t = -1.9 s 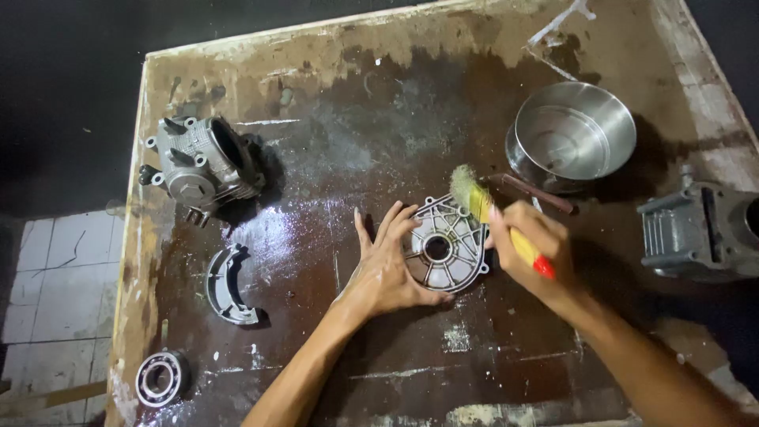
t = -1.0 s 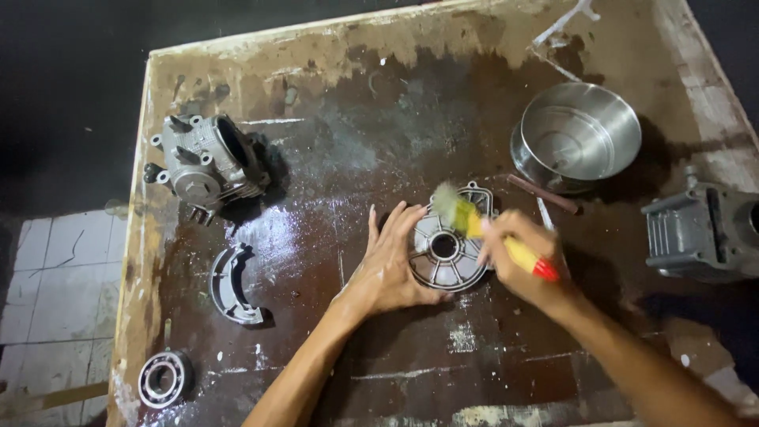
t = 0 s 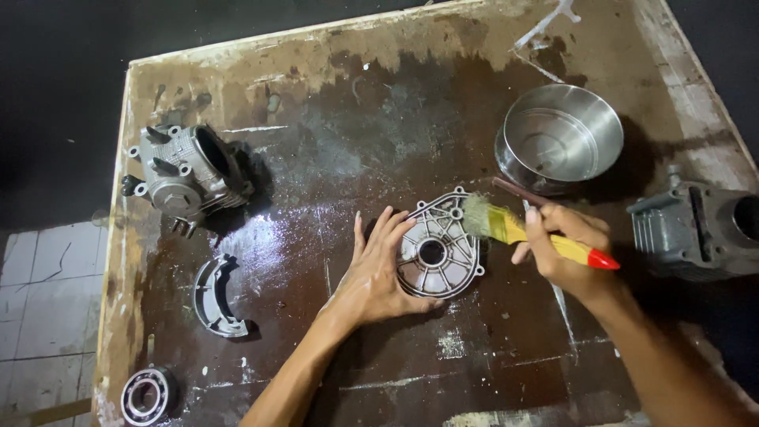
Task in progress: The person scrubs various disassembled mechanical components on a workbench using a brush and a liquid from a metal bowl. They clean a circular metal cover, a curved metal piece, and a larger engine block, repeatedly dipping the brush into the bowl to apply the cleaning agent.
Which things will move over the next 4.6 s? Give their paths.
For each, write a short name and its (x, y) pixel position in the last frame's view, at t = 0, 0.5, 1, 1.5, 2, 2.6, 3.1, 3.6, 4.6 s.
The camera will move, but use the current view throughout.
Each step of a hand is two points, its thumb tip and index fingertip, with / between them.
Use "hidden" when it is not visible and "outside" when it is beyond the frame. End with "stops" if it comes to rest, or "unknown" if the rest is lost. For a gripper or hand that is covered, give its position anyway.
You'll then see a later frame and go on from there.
yellow paintbrush with red tip: (536, 237) (528, 240) (518, 263) (516, 264) (507, 255) (479, 261) (507, 263) (518, 250) (504, 236)
right hand: (528, 214)/(527, 223) (519, 217)/(521, 235) (505, 245)/(510, 263) (499, 248)/(510, 267) (497, 243)/(499, 263) (467, 250)/(471, 265) (495, 249)/(496, 266) (508, 235)/(511, 253) (495, 220)/(495, 239)

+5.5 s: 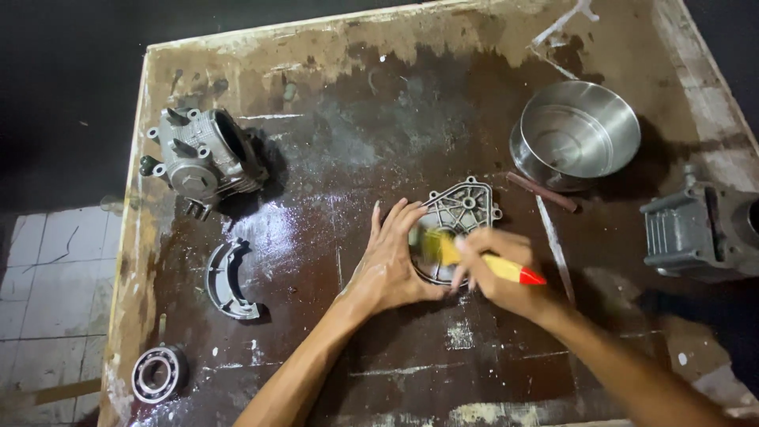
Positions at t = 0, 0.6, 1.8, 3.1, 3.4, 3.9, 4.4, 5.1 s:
yellow paintbrush with red tip: (477, 257) (517, 267) (545, 216) (606, 98) (528, 200) (491, 236) (490, 251) (533, 224)
left hand: (449, 295)/(421, 204) (444, 302)/(424, 207) (445, 300)/(427, 213) (444, 299)/(428, 218) (446, 299)/(427, 212) stops
right hand: (461, 247)/(463, 262) (504, 252)/(510, 266) (534, 200)/(537, 219) (605, 77)/(613, 84) (519, 178)/(528, 200) (487, 214)/(488, 233) (478, 226)/(482, 245) (516, 218)/(520, 236)

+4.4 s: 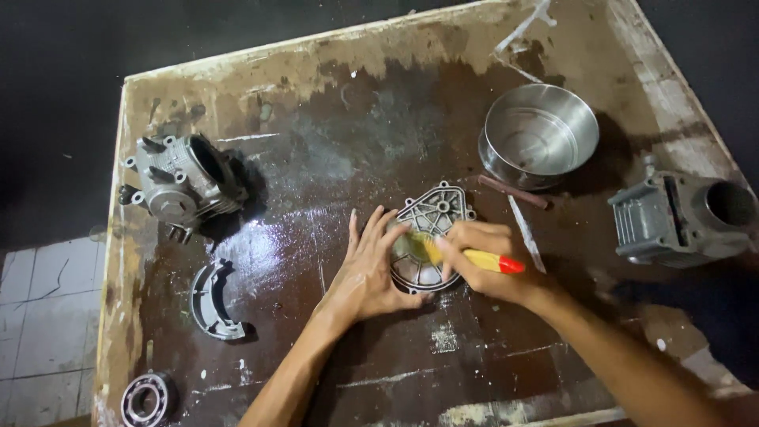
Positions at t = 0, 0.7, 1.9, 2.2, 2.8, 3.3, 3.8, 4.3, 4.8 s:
yellow paintbrush with red tip: (460, 255) (499, 226) (491, 235) (446, 261) (448, 244) (450, 239) (460, 218) (472, 228) (496, 244)
right hand: (447, 231)/(452, 250) (483, 222)/(488, 239) (481, 209)/(488, 232) (437, 241)/(444, 256) (440, 232)/(439, 241) (446, 216)/(448, 230) (452, 209)/(456, 220) (454, 227)/(456, 240) (481, 233)/(481, 242)

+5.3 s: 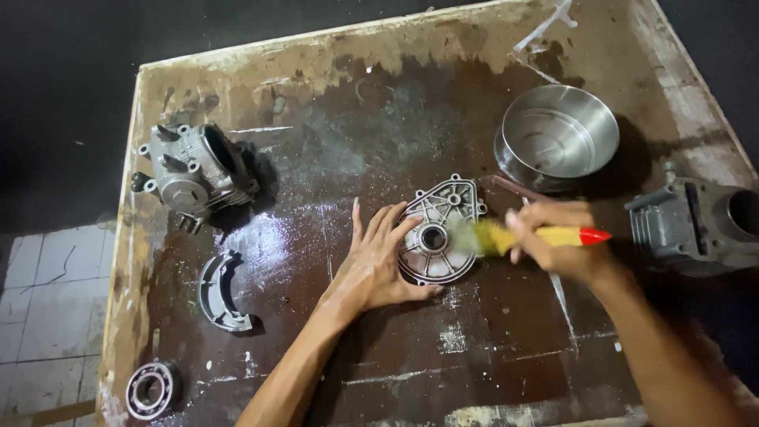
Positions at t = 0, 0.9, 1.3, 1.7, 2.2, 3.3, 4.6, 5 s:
yellow paintbrush with red tip: (528, 237) (482, 224) (512, 257) (529, 232) (509, 258) (457, 266) (501, 230) (481, 251)
circular metal cover: (440, 234) (441, 233) (437, 236) (434, 236) (436, 243) (431, 221) (415, 216) (420, 213)
left hand: (436, 295)/(414, 213) (438, 293)/(420, 213) (440, 295)/(425, 206) (436, 274)/(428, 212) (394, 233)/(405, 224) (358, 215)/(410, 208) (377, 216)/(389, 200) (381, 218)/(392, 201)
right hand: (507, 219)/(511, 235) (466, 227)/(470, 243) (502, 234)/(510, 248) (529, 214)/(538, 227) (516, 242)/(530, 250) (454, 246)/(460, 259) (490, 217)/(491, 229) (474, 231)/(476, 240)

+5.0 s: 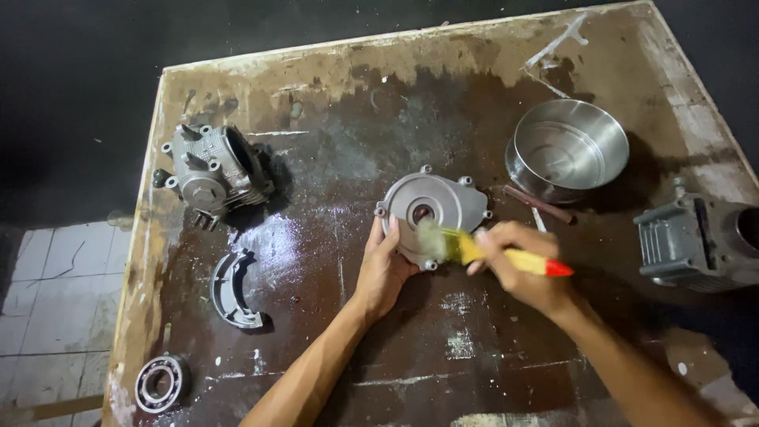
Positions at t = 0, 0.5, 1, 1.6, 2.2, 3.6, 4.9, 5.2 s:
yellow paintbrush with red tip: (492, 254) (474, 265) (480, 241) (475, 253) (478, 259) (486, 247) (693, 288) (644, 277)
circular metal cover: (432, 217) (437, 217) (438, 219) (436, 218) (438, 218) (439, 225) (592, 268) (577, 274)
left hand: (393, 220)/(404, 204) (392, 222)/(412, 201) (388, 221)/(414, 207) (388, 216)/(408, 202) (396, 222)/(407, 205) (397, 223)/(406, 207) (555, 260)/(529, 263) (513, 263)/(509, 240)
right hand: (485, 234)/(487, 243) (466, 246)/(471, 255) (466, 238)/(471, 243) (467, 237)/(469, 247) (471, 242)/(474, 253) (472, 237)/(478, 244) (682, 259)/(689, 287) (630, 246)/(635, 273)

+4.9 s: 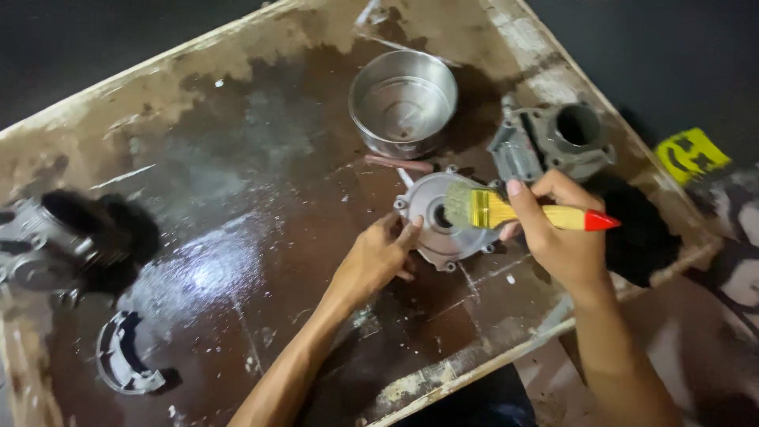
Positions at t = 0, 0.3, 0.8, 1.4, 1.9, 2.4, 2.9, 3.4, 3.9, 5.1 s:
yellow paintbrush with red tip: (528, 212) (485, 216) (271, 284) (252, 279) (428, 68) (393, 149) (355, 232) (364, 217) (371, 245) (323, 193)
circular metal cover: (452, 217) (436, 229) stops
curved metal brake shoe: (115, 357) (115, 357) (115, 357) (118, 341) (266, 259) (293, 224) (297, 233) (296, 233) (291, 242) (258, 211)
left hand: (421, 219)/(410, 225) (375, 239)/(378, 212) (142, 310)/(122, 290) (90, 336)/(50, 325) (228, 245)/(256, 220) (260, 209)/(294, 216) (278, 221)/(299, 201) (284, 230)/(294, 197) (258, 215)/(297, 214) (222, 210)/(239, 176)
right hand: (513, 188)/(526, 212) (466, 191)/(478, 215) (233, 270)/(263, 280) (214, 263)/(244, 273) (411, 36)/(431, 55) (394, 128)/(408, 147) (350, 255)/(369, 255) (360, 201)/(363, 210) (359, 231)/(373, 246) (311, 179)/(330, 194)

